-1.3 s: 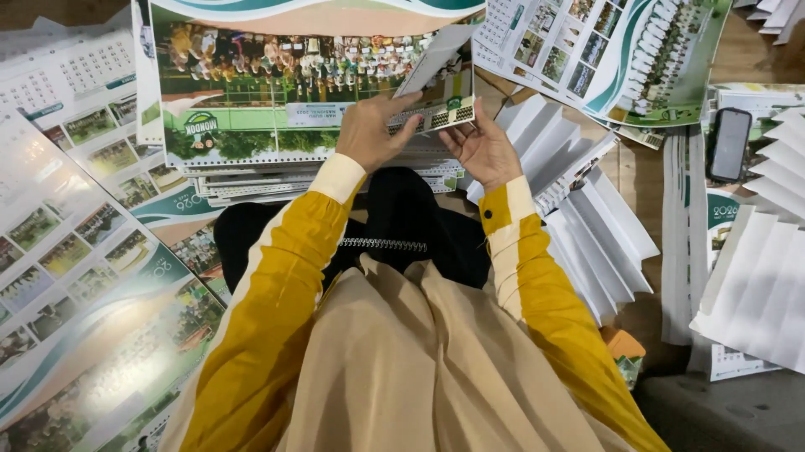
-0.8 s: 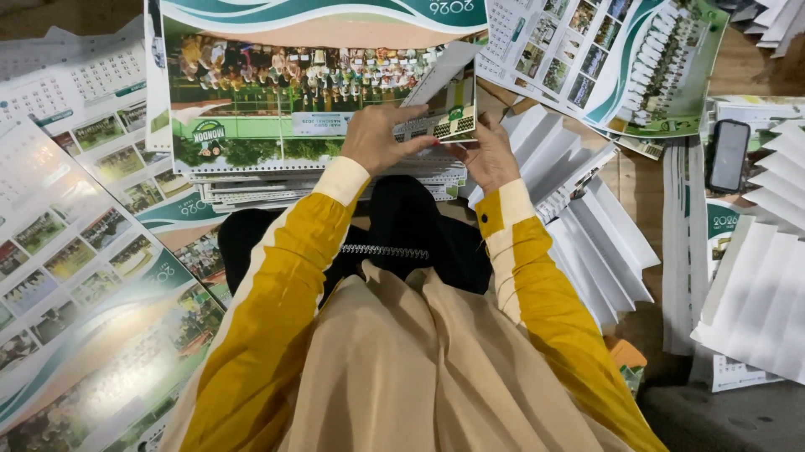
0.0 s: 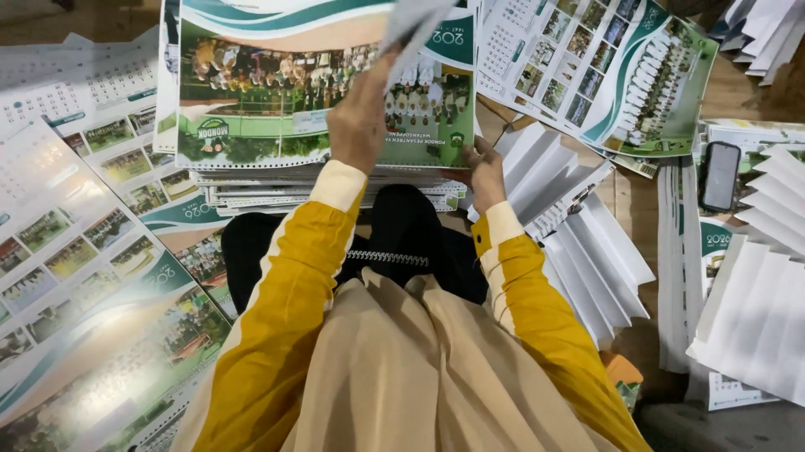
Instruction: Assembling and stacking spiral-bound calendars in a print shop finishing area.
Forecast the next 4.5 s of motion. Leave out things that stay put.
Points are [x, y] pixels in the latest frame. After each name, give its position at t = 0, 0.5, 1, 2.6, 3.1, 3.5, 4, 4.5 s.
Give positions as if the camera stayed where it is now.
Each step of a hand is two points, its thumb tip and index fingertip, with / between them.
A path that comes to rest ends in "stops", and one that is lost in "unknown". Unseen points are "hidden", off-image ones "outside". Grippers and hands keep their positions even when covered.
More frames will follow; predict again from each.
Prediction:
set of punched 2026 calendar sheets: [324, 73] [360, 99] [371, 93] [361, 58] [367, 129] [372, 139] stops
white wire binding coil: [387, 257] [387, 257] [387, 257] [387, 257] [387, 257] [387, 257] [361, 234] [370, 236]
left hand: [377, 88]/[392, 76] [335, 234]/[357, 233] [207, 128]/[231, 145] [174, 24]/[178, 30] [233, 84]/[224, 82] [241, 99]/[224, 92] [258, 211]/[230, 175] [251, 210]/[227, 181]
right hand: [465, 145]/[468, 137] [489, 208]/[491, 194] [540, 128]/[513, 128] [542, 43]/[595, 26] unknown

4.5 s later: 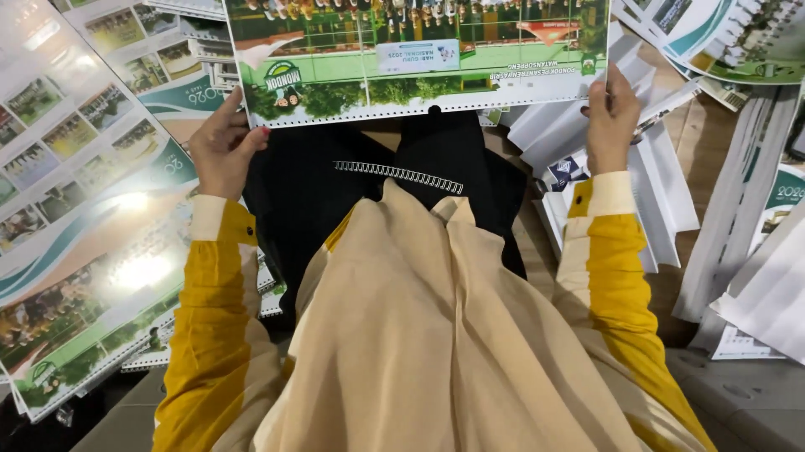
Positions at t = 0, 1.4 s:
left hand: [266, 129]/[236, 90] [227, 117]/[196, 99]
right hand: [600, 82]/[619, 63] [509, 155]/[528, 138]

